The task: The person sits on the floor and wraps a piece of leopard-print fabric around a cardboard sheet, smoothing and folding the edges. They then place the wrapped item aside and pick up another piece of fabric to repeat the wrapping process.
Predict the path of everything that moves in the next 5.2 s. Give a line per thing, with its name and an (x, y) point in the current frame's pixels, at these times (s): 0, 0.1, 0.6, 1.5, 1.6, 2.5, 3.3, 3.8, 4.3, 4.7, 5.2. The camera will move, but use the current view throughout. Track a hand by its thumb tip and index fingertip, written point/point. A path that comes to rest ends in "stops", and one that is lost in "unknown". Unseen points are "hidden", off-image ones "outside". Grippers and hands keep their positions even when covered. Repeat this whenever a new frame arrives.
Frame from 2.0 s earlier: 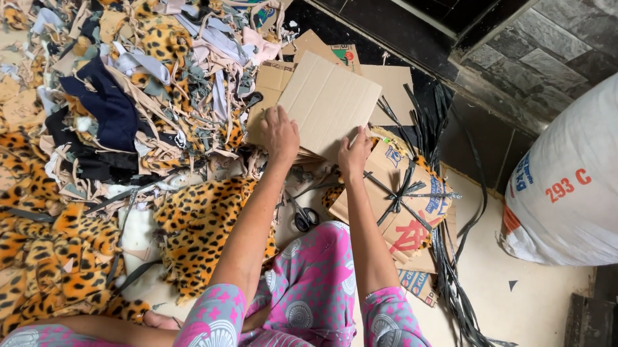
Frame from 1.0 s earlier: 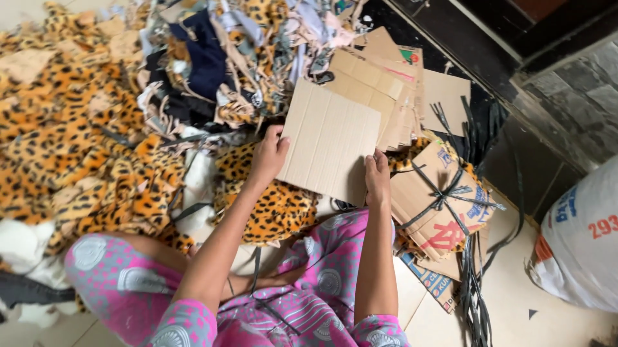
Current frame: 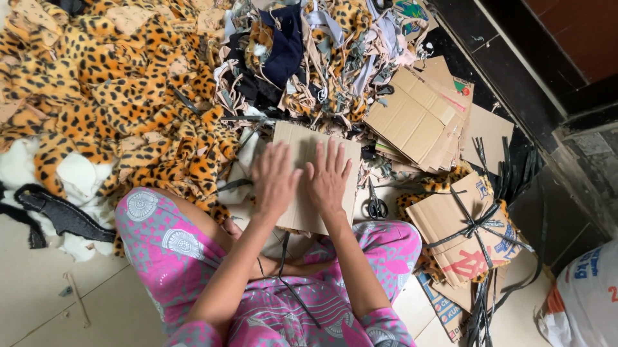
heap of leopard-print fabric scraps: (116, 82) (116, 82) (116, 82) (116, 82) (116, 82) (112, 81) (129, 84) (168, 123) (188, 134) (177, 129) (176, 126)
left hand: (300, 170)/(290, 147) (322, 173)/(312, 147) (319, 177)/(308, 150) (202, 159)/(183, 146) (200, 158)/(183, 146) (52, 64)/(18, 62) (74, 50)/(57, 44) (137, 96)/(123, 89) (174, 105)/(155, 101) (195, 119)/(185, 94) (174, 103)/(152, 82)
right hand: (308, 162)/(320, 142) (307, 168)/(315, 144) (307, 169)/(314, 148) (221, 143)/(231, 125) (219, 142)/(228, 124) (122, 48)/(147, 12) (110, 39)/(137, 26) (181, 89)/(199, 70) (231, 124)/(234, 95) (221, 127)/(218, 103) (232, 119)/(222, 86)

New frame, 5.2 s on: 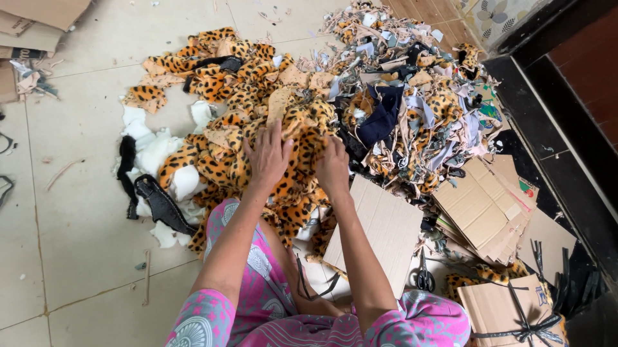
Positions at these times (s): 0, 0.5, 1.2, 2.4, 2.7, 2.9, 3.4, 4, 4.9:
narrow leopard-print fabric strip: hidden (290, 130) (331, 135) (400, 206) (401, 206) (401, 205) (384, 198) (396, 203) (396, 203)
tapered leopard-print fabric strip: hidden hidden hidden (316, 161) (316, 161) (316, 161) (316, 161) (315, 163) (388, 219)
left hand: (291, 139)/(279, 119) (277, 136)/(272, 135) (321, 143)/(321, 148) (362, 184)/(366, 186) (364, 183)/(367, 184) (362, 180)/(366, 180) (350, 191)/(355, 187) (333, 176)/(319, 177) (360, 195)/(359, 190)
right hand: (325, 161)/(326, 134) (305, 176)/(296, 153) (356, 152)/(329, 150) (414, 224)/(412, 217) (422, 225)/(417, 217) (425, 223)/(419, 216) (397, 203)/(389, 197) (338, 166)/(336, 159) (409, 232)/(410, 223)

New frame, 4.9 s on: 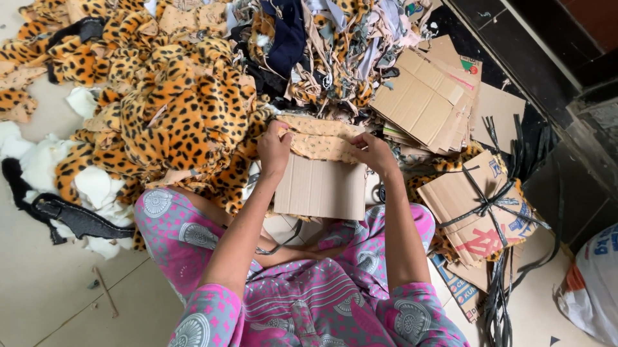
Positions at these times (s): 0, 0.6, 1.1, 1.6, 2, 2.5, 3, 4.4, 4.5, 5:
wide leopard-print fabric piece: hidden hidden (214, 109) (218, 106) (234, 109) (315, 160) (321, 193) stops
curled leopard-print fabric strip: hidden hidden hidden hidden hidden hidden hidden (262, 151) (260, 146) (242, 166)
left hand: (290, 133)/(287, 128) (289, 137)/(286, 129) (213, 135)/(180, 115) (214, 131)/(200, 110) (243, 132)/(226, 117) (282, 153)/(274, 147) (282, 194)/(274, 185) (253, 154)/(241, 140) (250, 157)/(243, 144) (223, 155)/(246, 151)
right hand: (352, 154)/(351, 144) (347, 151)/(353, 134) (346, 148)/(354, 134) (270, 138)/(270, 131) (252, 140)/(254, 134) (345, 176)/(348, 151) (367, 199)/(368, 178) (270, 152)/(269, 135) (260, 161)/(270, 145) (242, 189)/(240, 186)

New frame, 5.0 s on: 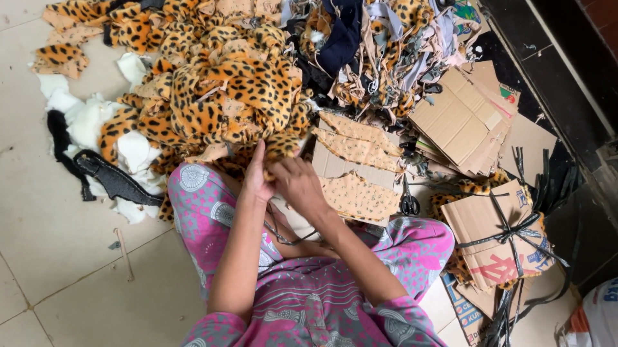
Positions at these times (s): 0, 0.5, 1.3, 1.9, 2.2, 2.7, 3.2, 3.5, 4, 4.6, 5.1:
curled leopard-print fabric strip: (279, 156) (331, 177) (378, 171) (385, 166) (385, 163) (379, 165) (369, 172) stops
small leopard-print fabric strip: hidden hidden hidden hidden hidden (301, 116) (300, 118) (293, 114) (335, 114) (331, 134) (339, 134)
left hand: (265, 142)/(285, 142) (303, 146)/(308, 141) (345, 160)/(340, 152) (355, 151)/(349, 153) (352, 144)/(347, 143) (350, 162)/(341, 152) (294, 136)/(293, 135) (286, 125)/(285, 120) (338, 130)/(337, 128) (320, 115)/(327, 126) (346, 121)/(346, 117)
right hand: (276, 178)/(276, 175) (362, 183)/(353, 178) (403, 184)/(397, 174) (392, 166)/(393, 164) (391, 161)/(388, 159) (390, 170)/(393, 161) (303, 121)/(307, 109) (291, 121)/(293, 107) (341, 113)/(343, 90) (337, 150)/(336, 120) (344, 140)/(353, 127)

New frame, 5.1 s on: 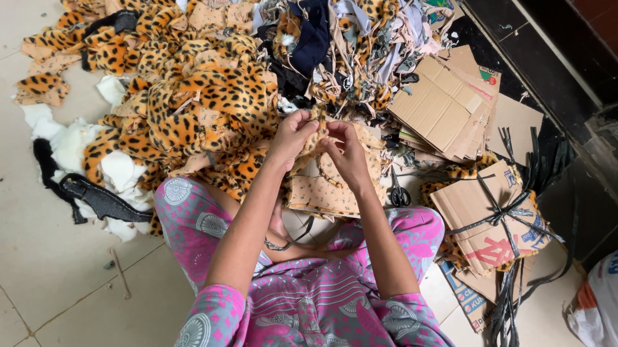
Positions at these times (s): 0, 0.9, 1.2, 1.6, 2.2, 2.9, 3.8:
small leopard-print fabric strip: (314, 133) (313, 146) (329, 131) (317, 131) (309, 142) (308, 149) (307, 144)
left hand: (320, 120)/(320, 116) (318, 126)/(322, 109) (329, 128)/(331, 116) (326, 141)/(324, 134) (306, 156)/(298, 147) (301, 154)/(294, 142) (299, 134)/(291, 120)
right hand: (320, 139)/(328, 125) (315, 160)/(325, 150) (322, 135)/(336, 115) (327, 115)/(330, 110) (317, 118)/(322, 112) (343, 147)/(338, 140) (312, 132)/(317, 130)

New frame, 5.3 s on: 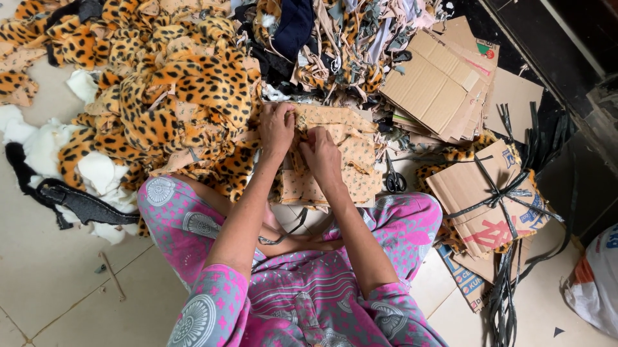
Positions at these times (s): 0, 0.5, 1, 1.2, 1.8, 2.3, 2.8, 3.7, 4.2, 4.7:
thin leopard-print fabric scrap: hidden hidden hidden hidden hidden hidden hidden (383, 79) (354, 94) (326, 92)
left hand: (291, 115)/(290, 111) (291, 116)/(284, 109) (288, 155)/(281, 141) (287, 154)/(279, 141) (326, 152)/(320, 128) (318, 155)/(314, 130) (329, 144)/(321, 119) (342, 94)/(342, 95) (342, 71)/(362, 94) (321, 64)/(328, 61)
right hand: (301, 146)/(310, 136) (299, 134)/(307, 136) (294, 135)/(301, 128) (302, 129)/(308, 128) (323, 144)/(330, 125) (314, 147)/(323, 127) (326, 134)/(336, 118) (391, 80)/(392, 77) (354, 97)/(352, 93) (342, 126)/(334, 125)

